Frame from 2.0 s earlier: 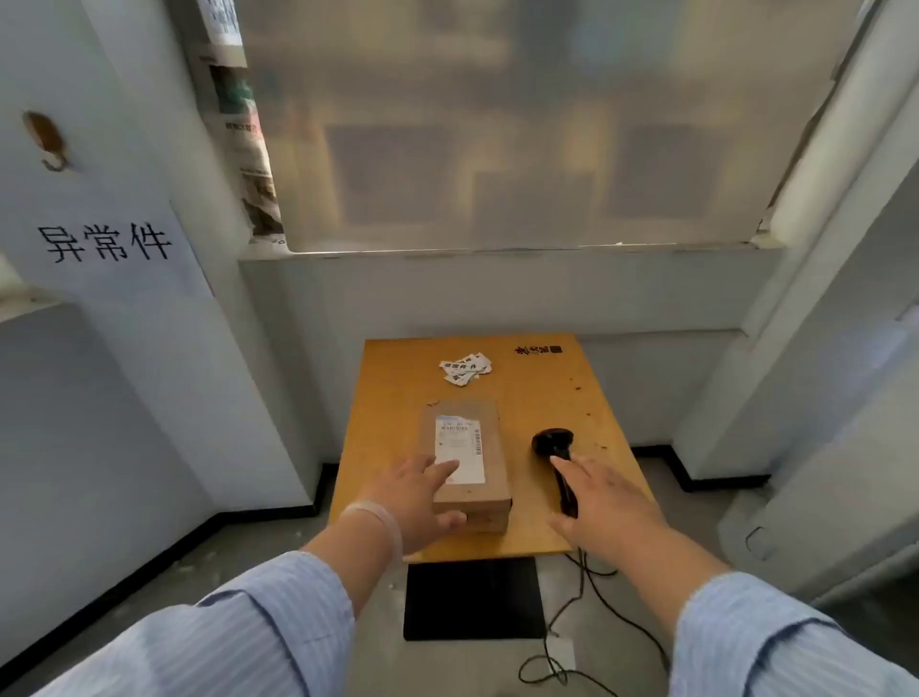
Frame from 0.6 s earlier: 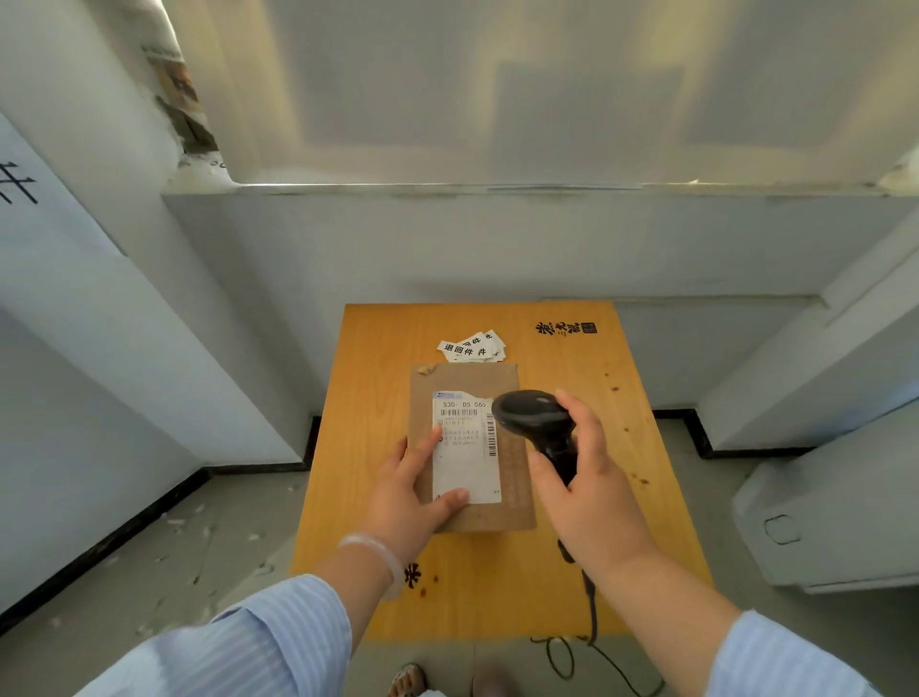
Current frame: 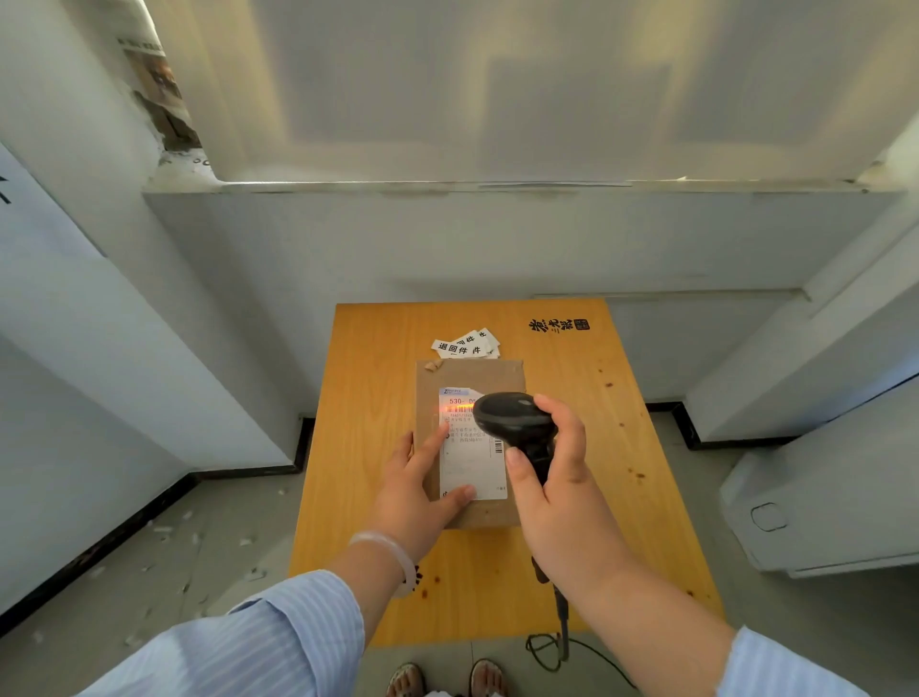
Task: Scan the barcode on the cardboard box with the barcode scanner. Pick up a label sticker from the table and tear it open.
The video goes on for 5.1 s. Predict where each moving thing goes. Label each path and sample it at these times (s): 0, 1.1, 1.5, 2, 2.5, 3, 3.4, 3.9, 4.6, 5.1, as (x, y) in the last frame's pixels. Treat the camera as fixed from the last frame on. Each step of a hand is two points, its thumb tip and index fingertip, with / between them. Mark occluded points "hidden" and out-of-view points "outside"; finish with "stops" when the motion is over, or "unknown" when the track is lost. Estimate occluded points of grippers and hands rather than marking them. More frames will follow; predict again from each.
brown cardboard box: (470, 444) (473, 483) stops
black barcode scanner: (528, 443) (558, 497) (560, 504) stops
white label sticker with black characters: (459, 348) (459, 348) (459, 348) (459, 348) (459, 348) (459, 347) (461, 343) (476, 324) (517, 347) (523, 352)
left hand: (469, 486)/(443, 420) (472, 519)/(444, 454) (460, 499)/(404, 437) (427, 354)/(429, 350) (439, 345)/(441, 338) (449, 351)/(447, 344) (446, 334)/(451, 336) (453, 323)/(453, 330) (475, 341)/(477, 346) (480, 354)/(488, 363)
right hand: (511, 456)/(533, 400) (538, 491)/(570, 448) (542, 479)/(579, 440) (504, 363)/(502, 353) (483, 353)/(481, 346) (481, 354)/(478, 339) (472, 342)/(475, 325) (490, 323)/(492, 321) (539, 337)/(533, 337) (547, 341)/(539, 341)

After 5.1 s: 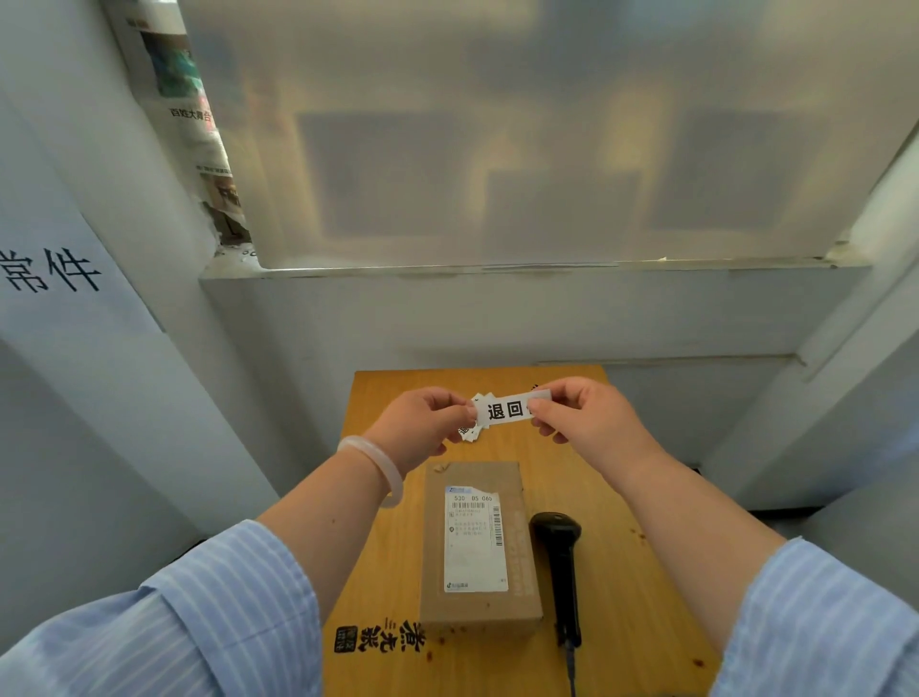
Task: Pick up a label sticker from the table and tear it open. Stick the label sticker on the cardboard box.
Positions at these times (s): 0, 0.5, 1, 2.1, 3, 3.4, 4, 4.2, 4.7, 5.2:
white label sticker with black characters: (511, 408) (512, 414) (491, 423) (499, 452) (487, 455) (486, 459) (478, 469) stops
curled sticker backing paper: hidden hidden hidden (378, 480) (365, 501) stops
left hand: (476, 410)/(483, 417) (478, 416)/(481, 422) (482, 417)/(485, 425) (370, 461)/(364, 470) (483, 439)/(484, 451) (468, 450)/(475, 456) (460, 462)/(454, 473) (462, 468)/(447, 476) (459, 468)/(445, 473) (455, 512)/(449, 486)
right hand: (532, 398)/(526, 399) (533, 402)/(524, 400) (511, 413)/(532, 382) (515, 435)/(513, 440) (496, 423)/(490, 450) (502, 456)/(505, 457) (492, 465)/(501, 465) (498, 468)/(505, 463) (498, 469)/(521, 470) (493, 508)/(507, 463)

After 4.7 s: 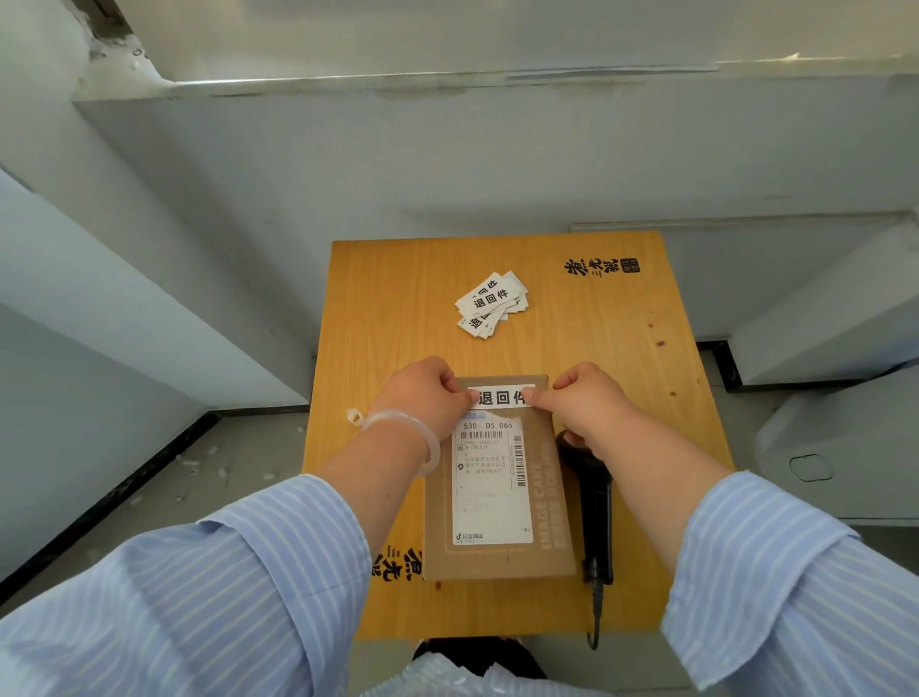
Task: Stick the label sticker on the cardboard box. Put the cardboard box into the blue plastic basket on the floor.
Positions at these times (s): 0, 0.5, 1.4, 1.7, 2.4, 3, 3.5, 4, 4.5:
brown cardboard box: (497, 477) (498, 473) (478, 330) (347, 364) hidden hidden hidden hidden outside
white label sticker with black characters: (501, 397) (502, 398) (495, 153) (299, 98) hidden hidden hidden hidden hidden
left hand: (471, 387)/(453, 396) (467, 450)/(459, 413) (473, 408)/(395, 247) (372, 448)/(183, 282) unknown
right hand: (523, 387)/(553, 387) (517, 446)/(537, 385) (503, 410)/(547, 219) (402, 447)/(393, 229) unknown

